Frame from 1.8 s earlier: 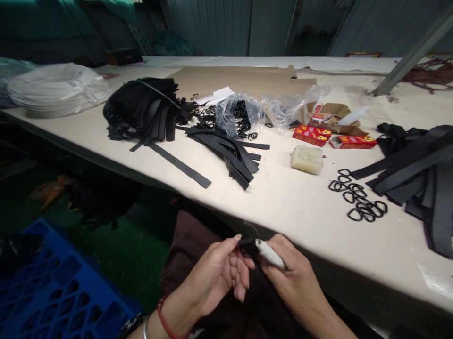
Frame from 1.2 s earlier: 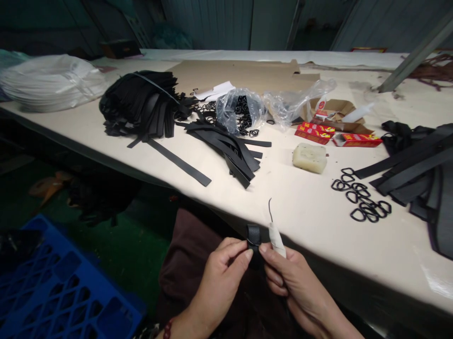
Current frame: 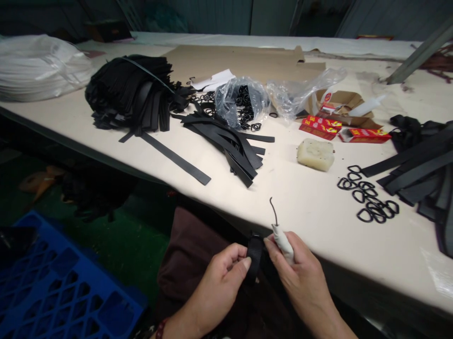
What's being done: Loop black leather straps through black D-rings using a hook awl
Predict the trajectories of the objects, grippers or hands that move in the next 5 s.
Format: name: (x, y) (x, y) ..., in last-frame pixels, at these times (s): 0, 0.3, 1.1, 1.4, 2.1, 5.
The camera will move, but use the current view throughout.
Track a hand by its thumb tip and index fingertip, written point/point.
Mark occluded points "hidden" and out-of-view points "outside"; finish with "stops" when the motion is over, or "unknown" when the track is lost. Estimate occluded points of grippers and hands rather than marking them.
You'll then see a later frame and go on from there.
white-handled hook awl: (282, 242) (281, 252) (286, 254) (296, 241) (331, 260) hidden
black leather strap: (253, 256) (253, 258) (263, 249) (267, 253) (299, 251) hidden
black D-ring: (256, 235) (256, 235) (267, 233) (271, 231) hidden hidden
left hand: (254, 257)/(260, 265) (254, 259)/(263, 261) (261, 255)/(271, 256) (262, 256)/(269, 270) (302, 272)/(301, 294) unknown
right hand: (271, 242)/(271, 247) (265, 253)/(263, 268) (269, 255)/(273, 268) (277, 244)/(286, 265) (290, 271)/(291, 253) outside

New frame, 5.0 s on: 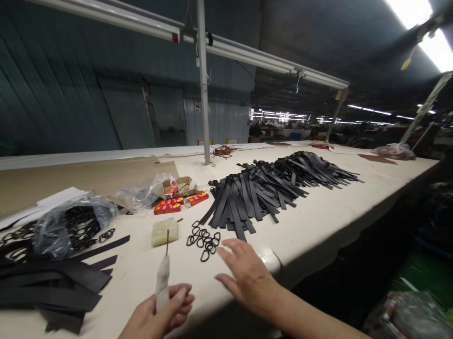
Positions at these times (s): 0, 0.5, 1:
white-handled hook awl: hidden (210, 195) (197, 203)
right hand: (219, 276)/(216, 251) (263, 191)/(266, 187) (261, 189)/(262, 191)

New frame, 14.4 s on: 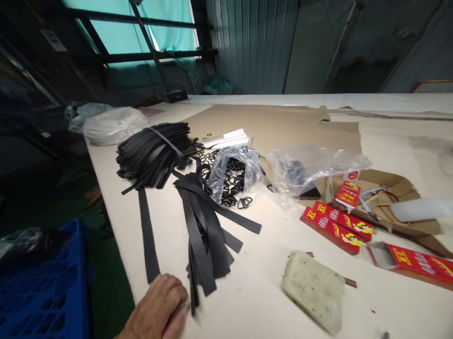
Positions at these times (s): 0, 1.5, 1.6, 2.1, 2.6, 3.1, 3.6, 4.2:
black leather strap: hidden hidden hidden hidden (193, 192) (160, 276) outside outside

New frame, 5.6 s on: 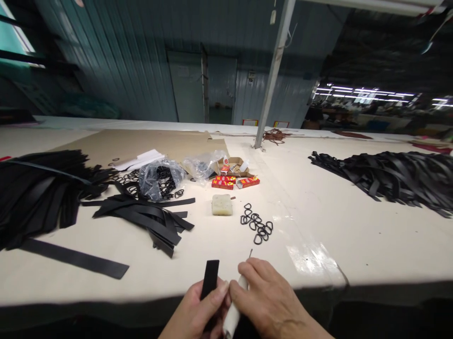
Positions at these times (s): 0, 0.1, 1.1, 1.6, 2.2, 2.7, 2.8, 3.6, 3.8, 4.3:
white-handled hook awl: (235, 309) (233, 305) (241, 229) (232, 238) (227, 252) (255, 210) (252, 205) (249, 206) (253, 203) (224, 260)
black leather strap: (210, 285) (205, 284) (197, 262) (208, 267) (199, 268) (194, 260) (195, 256) (193, 265) (189, 271) (200, 296)
left hand: (228, 279)/(228, 299) (226, 280)/(227, 300) (206, 241)/(222, 244) (223, 248)/(229, 274) (218, 250)/(216, 285) (212, 246)/(205, 271) (213, 243)/(211, 264) (200, 243)/(211, 243) (196, 256)/(208, 261) (209, 274)/(225, 291)
right hand: (239, 285)/(235, 288) (234, 285)/(232, 285) (229, 232)/(233, 243) (219, 238)/(227, 254) (224, 260)/(222, 265) (255, 212)/(255, 218) (255, 208)/(252, 211) (253, 209)/(250, 209) (253, 206)/(251, 207) (218, 272)/(215, 285)

